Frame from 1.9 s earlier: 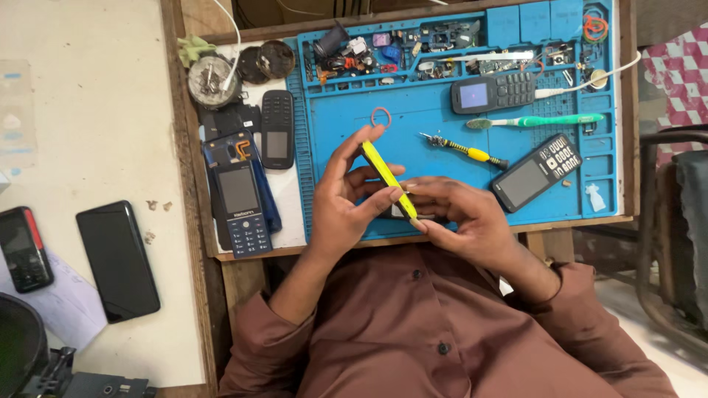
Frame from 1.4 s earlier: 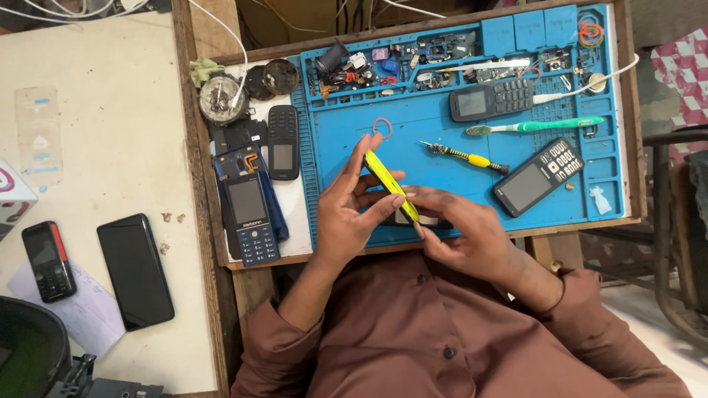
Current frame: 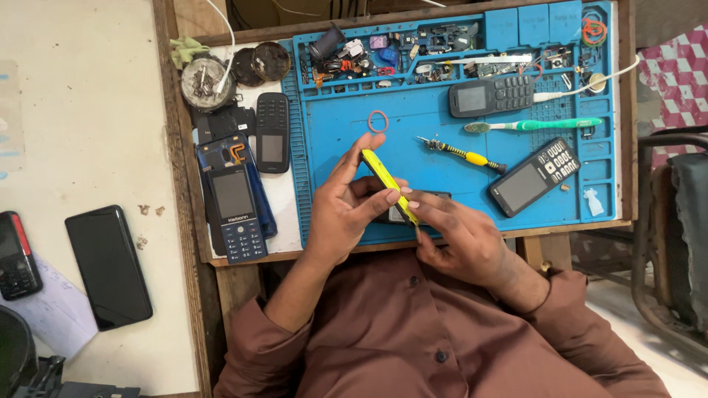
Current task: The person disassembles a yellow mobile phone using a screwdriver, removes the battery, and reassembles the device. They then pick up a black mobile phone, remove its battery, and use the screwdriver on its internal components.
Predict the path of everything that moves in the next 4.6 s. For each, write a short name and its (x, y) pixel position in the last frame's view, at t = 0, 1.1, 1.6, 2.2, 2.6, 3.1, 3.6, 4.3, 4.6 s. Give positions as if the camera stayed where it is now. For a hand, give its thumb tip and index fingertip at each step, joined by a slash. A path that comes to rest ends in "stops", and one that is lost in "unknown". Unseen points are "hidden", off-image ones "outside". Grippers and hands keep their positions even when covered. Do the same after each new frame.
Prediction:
yellow and black keypad phone: (389, 187) (421, 209) (441, 205) (439, 209) (440, 210) (437, 214) (407, 192) (378, 198) (379, 198)
left hand: (393, 194)/(370, 136) (401, 201)/(405, 165) (442, 241)/(428, 179) (443, 245)/(426, 185) (443, 248)/(424, 184) (445, 245)/(431, 186) (407, 220)/(395, 170) (377, 190)/(362, 155) (383, 190)/(362, 142)
right hand: (422, 229)/(414, 200) (434, 240)/(440, 203) (465, 216)/(459, 174) (463, 218)/(453, 176) (465, 224)/(457, 178) (461, 225)/(451, 189) (477, 193)/(458, 174) (424, 232)/(408, 214) (422, 236)/(408, 215)

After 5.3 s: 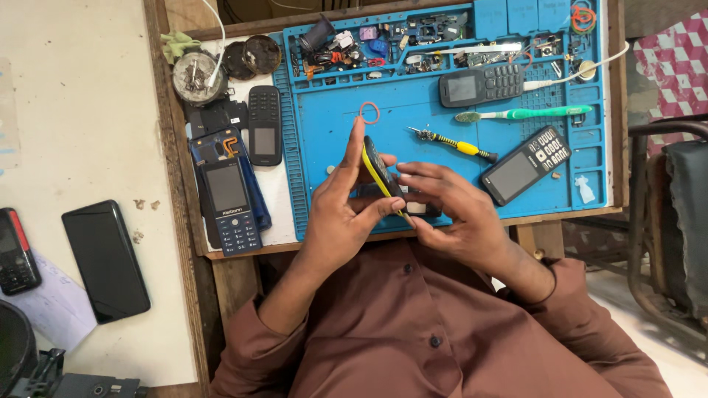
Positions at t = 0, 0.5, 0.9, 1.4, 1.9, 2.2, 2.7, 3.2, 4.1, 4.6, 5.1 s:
yellow and black keypad phone: (383, 177) (386, 178) (394, 179) (397, 172) (377, 161) (366, 155) (345, 142) (348, 143) (352, 140) (354, 137) (349, 134)
left hand: (404, 205)/(355, 119) (402, 205)/(362, 120) (400, 201)/(369, 121) (414, 226)/(369, 125) (403, 210)/(346, 113) (392, 200)/(333, 110) (375, 182)/(313, 106) (376, 186)/(317, 105) (380, 182)/(320, 103) (380, 178)/(325, 101) (374, 175)/(318, 100)
right hand: (413, 221)/(402, 177) (414, 224)/(406, 175) (419, 218)/(409, 172) (422, 211)/(413, 174) (441, 198)/(424, 179) (455, 188)/(448, 180) (463, 191)/(474, 185) (445, 191)/(451, 187) (472, 192)/(459, 207) (552, 221)/(509, 238) (485, 202)/(467, 217)

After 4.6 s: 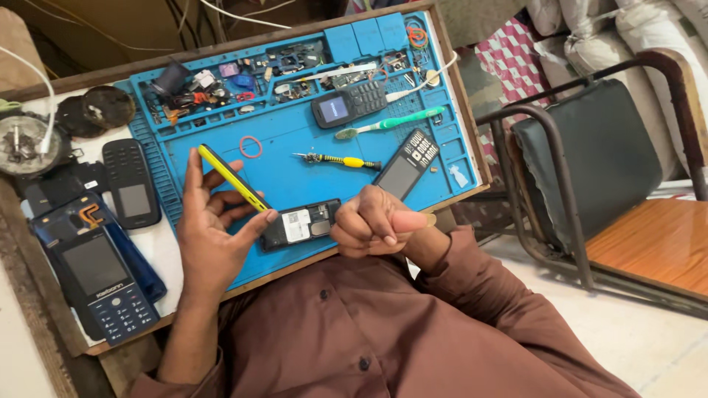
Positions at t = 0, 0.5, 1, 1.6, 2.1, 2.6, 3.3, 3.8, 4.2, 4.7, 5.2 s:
yellow and black keypad phone: (233, 179) (228, 177) (228, 182) (229, 183) (228, 185) (226, 183) (227, 184) (244, 196) (261, 193) (253, 188) (249, 185)
left hand: (272, 213)/(192, 149) (265, 212)/(183, 149) (267, 214)/(186, 154) (267, 217)/(185, 154) (268, 218)/(187, 154) (266, 219)/(185, 153) (266, 223)/(183, 154) (283, 234)/(199, 156) (286, 227)/(232, 159) (271, 211)/(219, 144) (275, 216)/(215, 146)
right hand: (422, 217)/(396, 240) (365, 214)/(356, 232) (343, 195)/(343, 196) (343, 189)/(342, 193) (365, 189)/(354, 188) (367, 215)/(355, 176) (352, 225)/(340, 177) (295, 213)/(281, 185) (291, 217)/(275, 195) (298, 222)/(273, 201) (296, 225)/(273, 201)

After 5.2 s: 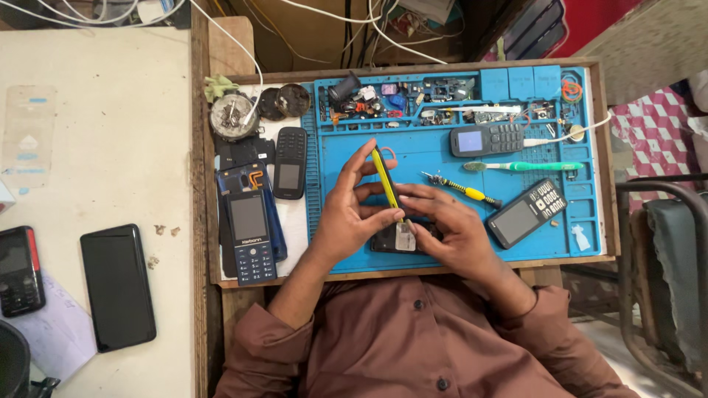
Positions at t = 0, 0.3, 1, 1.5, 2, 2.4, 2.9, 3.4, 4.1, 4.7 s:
yellow and black keypad phone: (386, 180) (386, 184) (392, 184) (393, 184) (385, 182) (391, 187) (397, 190) (400, 190) (394, 185) (390, 183)
left hand: (400, 214)/(371, 141) (400, 216)/(370, 143) (402, 218)/(380, 145) (400, 220)/(383, 146) (395, 215)/(375, 146) (398, 223)/(383, 152) (402, 226)/(394, 158) (404, 226)/(397, 158) (400, 222)/(388, 150) (401, 217)/(383, 146)
right hand: (412, 227)/(402, 200) (413, 230)/(403, 199) (407, 226)/(406, 198) (406, 225)/(408, 197) (405, 227)/(400, 199) (404, 217)/(402, 193) (406, 222)/(411, 186) (409, 219)/(408, 190) (410, 224)/(405, 188) (406, 232)/(403, 194)

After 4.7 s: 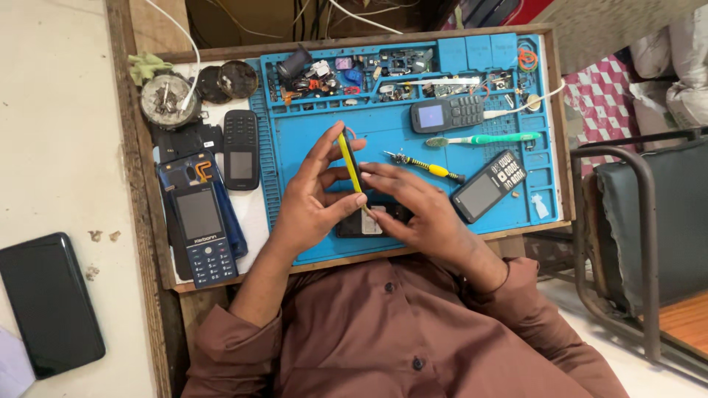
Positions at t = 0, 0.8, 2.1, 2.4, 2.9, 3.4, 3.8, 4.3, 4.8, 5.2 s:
right hand: (372, 215)/(364, 175) (373, 213)/(370, 165) (374, 213)/(363, 175) (373, 212)/(364, 169) (371, 215)/(362, 174) (366, 198)/(365, 150) (365, 194)/(363, 152) stops

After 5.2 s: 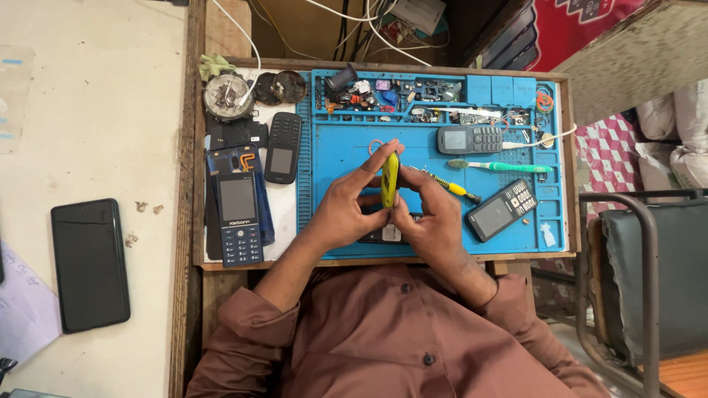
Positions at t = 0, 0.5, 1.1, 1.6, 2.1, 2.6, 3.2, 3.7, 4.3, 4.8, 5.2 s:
yellow and black screwdriver: (447, 185) (447, 185) (431, 218) (427, 227) (426, 226) (426, 224) (433, 231) (437, 232) (436, 232) (442, 232) (435, 229)
left hand: (396, 215)/(391, 139) (392, 216)/(389, 139) (391, 212)/(380, 131) (391, 211)/(378, 132) (394, 211)/(380, 134) (395, 213)/(380, 135) (405, 216)/(393, 146) (405, 216)/(401, 148) (405, 216)/(402, 148) (398, 210)/(378, 136) (399, 210)/(377, 137)
right hand: (395, 197)/(402, 164) (454, 191)/(458, 171) (432, 222)/(431, 205) (426, 229)/(422, 214) (423, 230)/(422, 216) (423, 229)/(418, 216) (425, 236)/(427, 227) (431, 237)/(429, 225) (437, 254)/(423, 226) (437, 236)/(434, 221) (427, 230)/(426, 216)

